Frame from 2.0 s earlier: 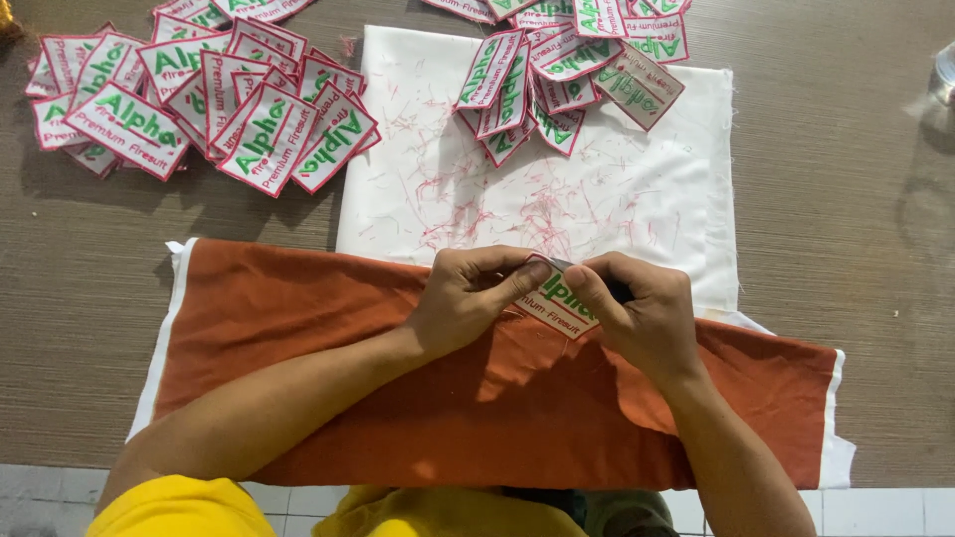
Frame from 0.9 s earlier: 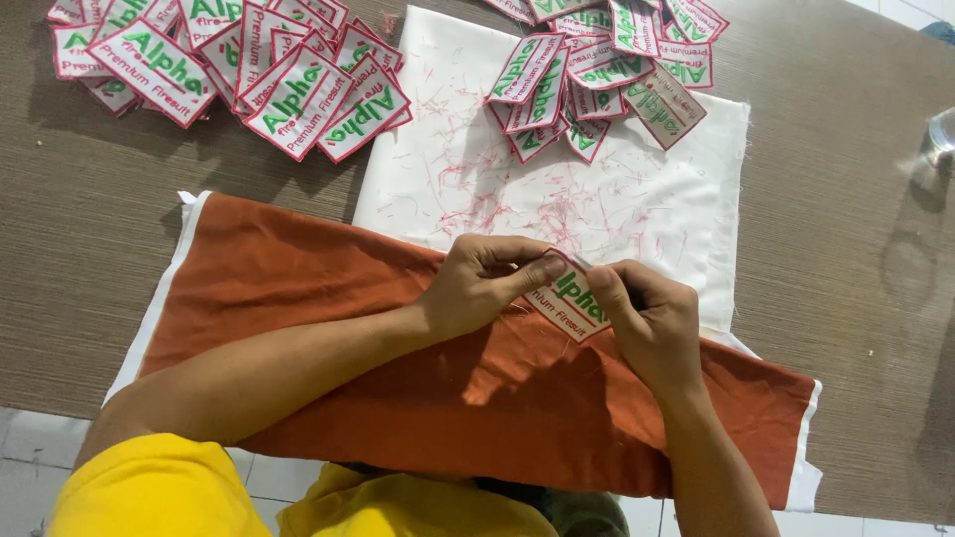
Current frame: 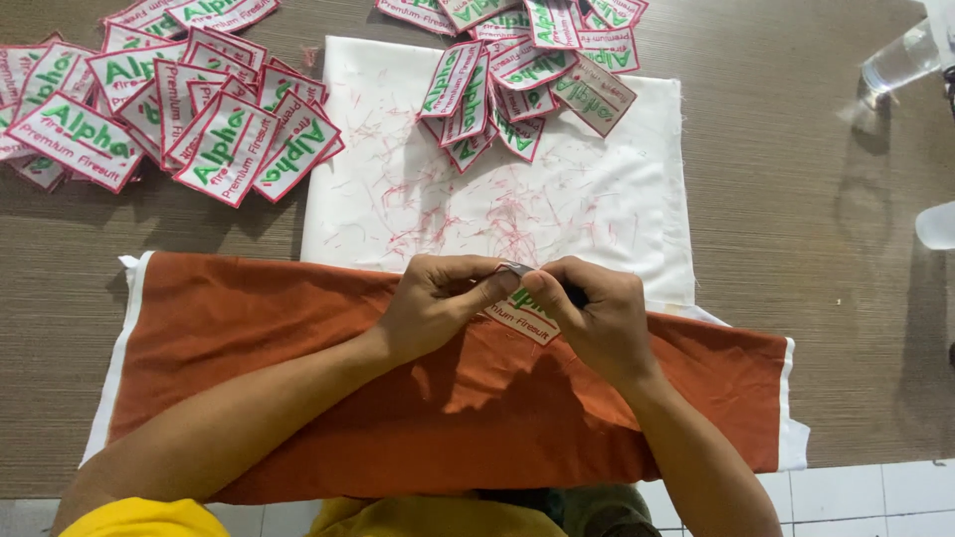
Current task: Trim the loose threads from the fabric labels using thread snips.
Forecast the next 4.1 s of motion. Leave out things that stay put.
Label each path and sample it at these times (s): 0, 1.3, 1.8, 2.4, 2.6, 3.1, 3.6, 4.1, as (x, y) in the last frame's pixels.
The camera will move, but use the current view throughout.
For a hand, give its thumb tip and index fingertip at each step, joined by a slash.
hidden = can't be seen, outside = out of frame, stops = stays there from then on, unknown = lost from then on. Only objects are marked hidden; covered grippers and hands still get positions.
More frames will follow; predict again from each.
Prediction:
white embroidered Alpha label with red border: (525, 306) (531, 321) (531, 327) (525, 295) (539, 288) (536, 256) (570, 233) (543, 251)
black thread snips: (549, 282) (536, 289) (551, 283) (589, 280) (627, 259) (608, 257) (641, 245) (662, 252)
left hand: (512, 283)/(522, 273) (520, 297)/(529, 290) (521, 294)/(532, 285) (506, 272)/(511, 262) (511, 275)/(512, 258) (501, 253)/(501, 232) (503, 256)/(524, 260) (504, 262)/(508, 256)
right hand: (535, 270)/(534, 289) (538, 282)/(530, 310) (551, 273)/(545, 312) (551, 316)/(552, 299) (597, 241)/(601, 268) (565, 254)/(563, 259) (600, 235)/(593, 255) (634, 221)/(624, 233)

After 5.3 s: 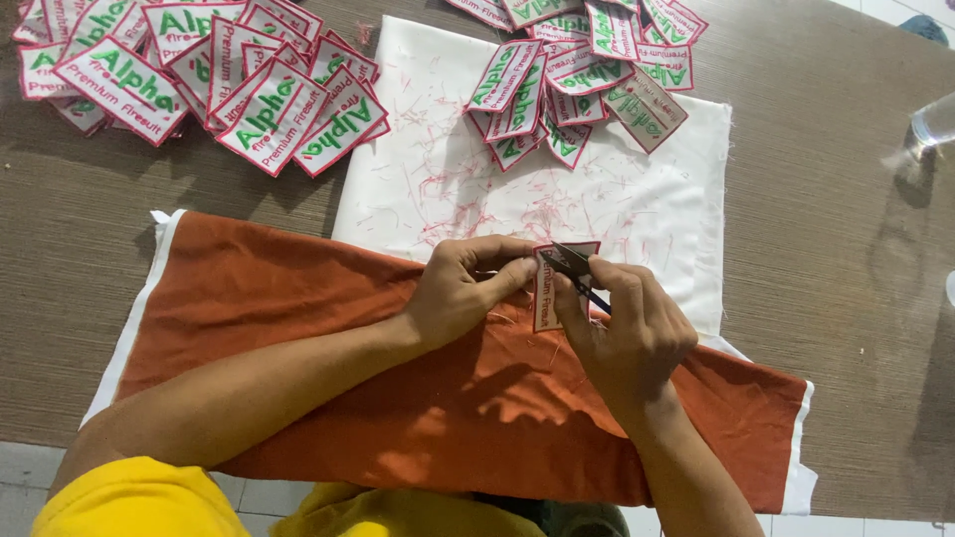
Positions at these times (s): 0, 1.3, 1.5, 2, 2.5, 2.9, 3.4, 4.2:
white embroidered Alpha label with red border: (564, 286) (563, 294) (561, 300) (551, 312) (556, 312) (538, 304) stops
black thread snips: (579, 273) (585, 278) (583, 279) (590, 291) (633, 280) (622, 280) (607, 280) (592, 281)
left hand: (532, 264)/(543, 246) (538, 265)/(549, 253) (537, 266)/(547, 257) (542, 268)/(551, 259) (542, 270)/(555, 258) (541, 276)/(550, 264) (536, 274)/(545, 262) (540, 280)/(553, 265)
right hand: (556, 274)/(595, 263) (564, 277)/(600, 263) (558, 279)/(591, 274) (564, 286)/(591, 276) (581, 280)/(612, 263) (607, 281)/(622, 262) (582, 284)/(616, 259) (573, 280)/(602, 257)

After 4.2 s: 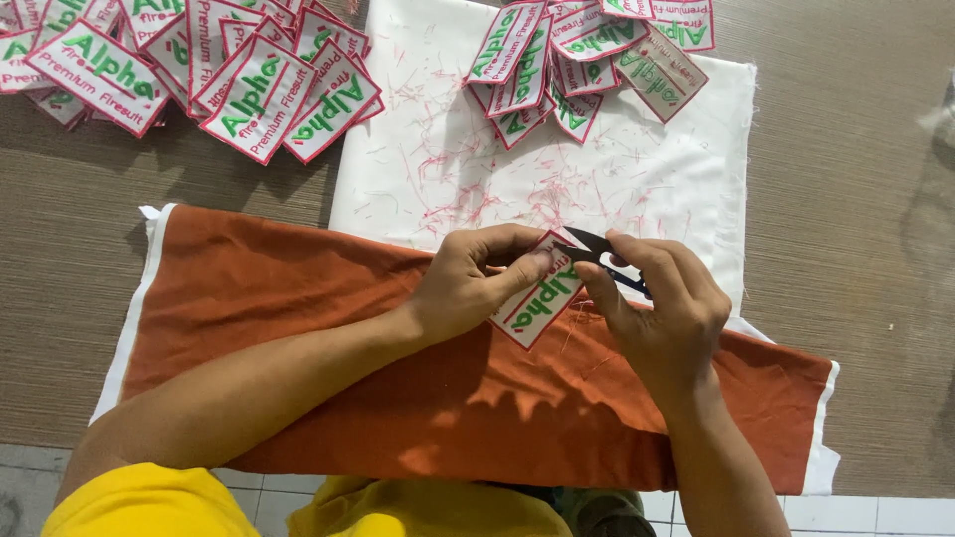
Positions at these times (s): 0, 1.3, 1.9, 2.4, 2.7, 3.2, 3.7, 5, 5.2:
white embroidered Alpha label with red border: (540, 289) (578, 251) (577, 226) (580, 235) (580, 239) (580, 244) (582, 233) stops
black thread snips: (603, 260) (662, 266) (607, 261) (603, 262) (616, 266) (603, 268) (624, 269) (614, 270) (609, 272)
left hand: (547, 260)/(561, 243) (544, 255)/(558, 236) (555, 254)/(559, 222) (549, 248)/(558, 230) (544, 249)/(557, 231) (558, 257)/(569, 243) (548, 251)/(564, 227) (545, 255)/(553, 203) (545, 255)/(552, 203)
right hand: (582, 259)/(613, 233) (616, 244)/(656, 233) (580, 260)/(627, 251) (574, 258)/(619, 251) (584, 266)/(631, 249) (572, 266)/(613, 248) (591, 259)/(631, 251) (585, 272)/(626, 252) (577, 269)/(616, 251)

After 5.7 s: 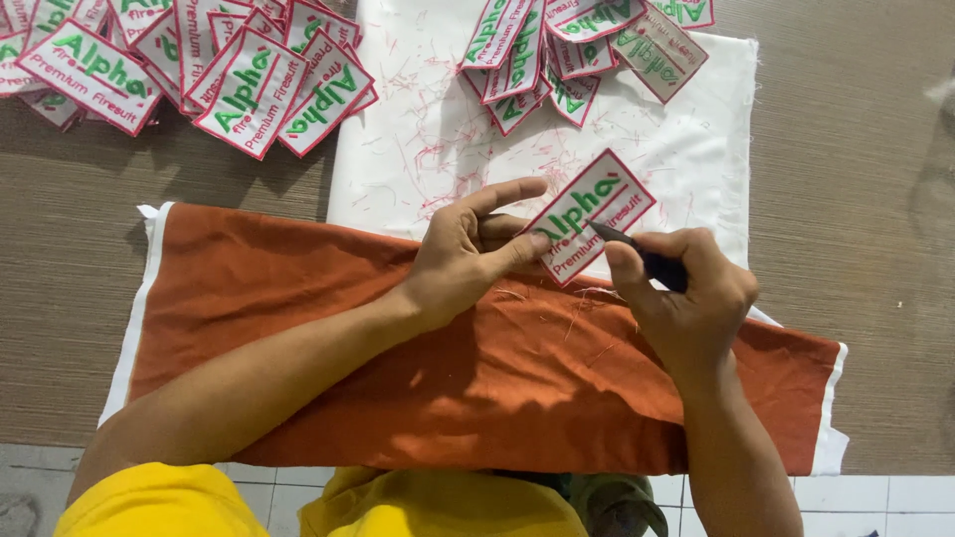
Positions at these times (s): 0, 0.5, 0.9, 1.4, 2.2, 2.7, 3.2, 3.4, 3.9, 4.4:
white embroidered Alpha label with red border: (588, 218) (578, 209) (583, 209) (581, 211) (582, 210) (574, 208) (582, 215) (584, 208) (591, 220) (577, 240)
black thread snips: (642, 257) (613, 257) (611, 272) (609, 268) (662, 270) (590, 277) (612, 263) (667, 334) (700, 226) (667, 237)
left hand: (547, 239)/(547, 185) (550, 239)/(543, 186) (547, 236)/(547, 186) (542, 236)/(539, 188) (542, 237)/(542, 195) (553, 252)/(543, 225) (553, 254)/(535, 230) (546, 239)/(527, 216) (558, 255)/(551, 224) (555, 276)/(572, 245)
right hand: (610, 246)/(645, 243) (582, 255)/(630, 243) (577, 275)/(620, 255) (583, 264)/(629, 256) (644, 254)/(647, 244) (557, 263)/(575, 242) (589, 259)/(576, 261) (623, 351)/(615, 357) (666, 207)/(643, 201) (614, 224)/(610, 230)

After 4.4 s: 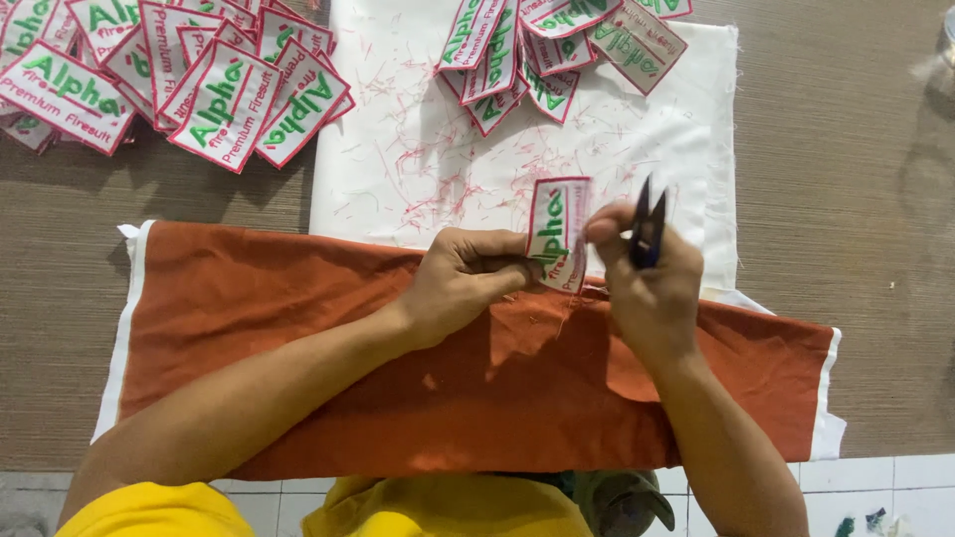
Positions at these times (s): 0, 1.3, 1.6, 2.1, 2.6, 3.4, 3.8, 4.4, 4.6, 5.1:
white embroidered Alpha label with red border: (558, 236) (564, 245) (565, 264) (544, 217) (539, 212) (546, 226) (548, 228) (554, 230) stops
black thread snips: (648, 228) (598, 268) (630, 230) (599, 243) (581, 245) (581, 257) (588, 264) (616, 260) (632, 254) (615, 262)
left hand: (538, 273)/(553, 241) (546, 276)/(554, 259) (538, 286)/(550, 263) (525, 253)/(532, 218) (528, 249)/(528, 212) (526, 262)/(536, 245) (524, 260)/(533, 259) (527, 260)/(534, 259) (525, 262)/(533, 260) (537, 241)/(540, 241)
right hand: (594, 218)/(591, 224) (548, 263)/(574, 240) (595, 223)/(589, 245) (576, 255)/(601, 211) (554, 247)/(589, 221) (565, 254)/(586, 237) (560, 265)/(589, 243) (586, 250)/(603, 244) (594, 248)/(591, 239) (568, 240)/(567, 250)

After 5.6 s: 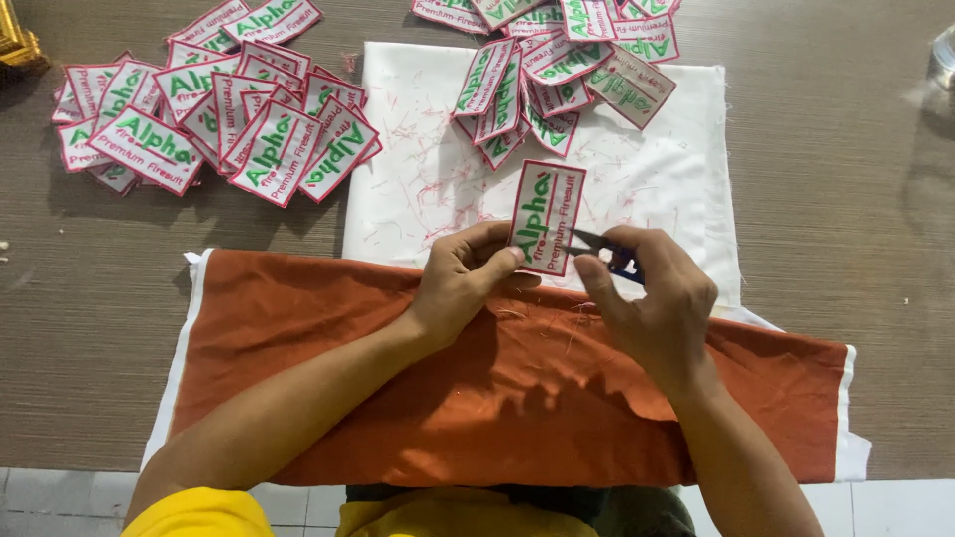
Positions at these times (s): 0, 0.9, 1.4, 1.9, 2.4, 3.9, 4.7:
white embroidered Alpha label with red border: (546, 218) (548, 229) (541, 224) (545, 226) (548, 226) (552, 236) (553, 236)
black thread snips: (610, 255) (587, 258) (583, 259) (591, 263) stops
left hand: (530, 247)/(541, 227) (541, 255)/(547, 241) (540, 249)/(544, 242) (544, 255)/(548, 246) (535, 252)/(544, 247) (542, 259)/(539, 220) (546, 255)/(543, 224)
right hand: (582, 254)/(607, 240) (564, 263)/(595, 245) (564, 260)/(597, 245) (570, 260)/(592, 253) (570, 258)/(592, 255) (561, 266)/(598, 250) (564, 262)/(601, 247)

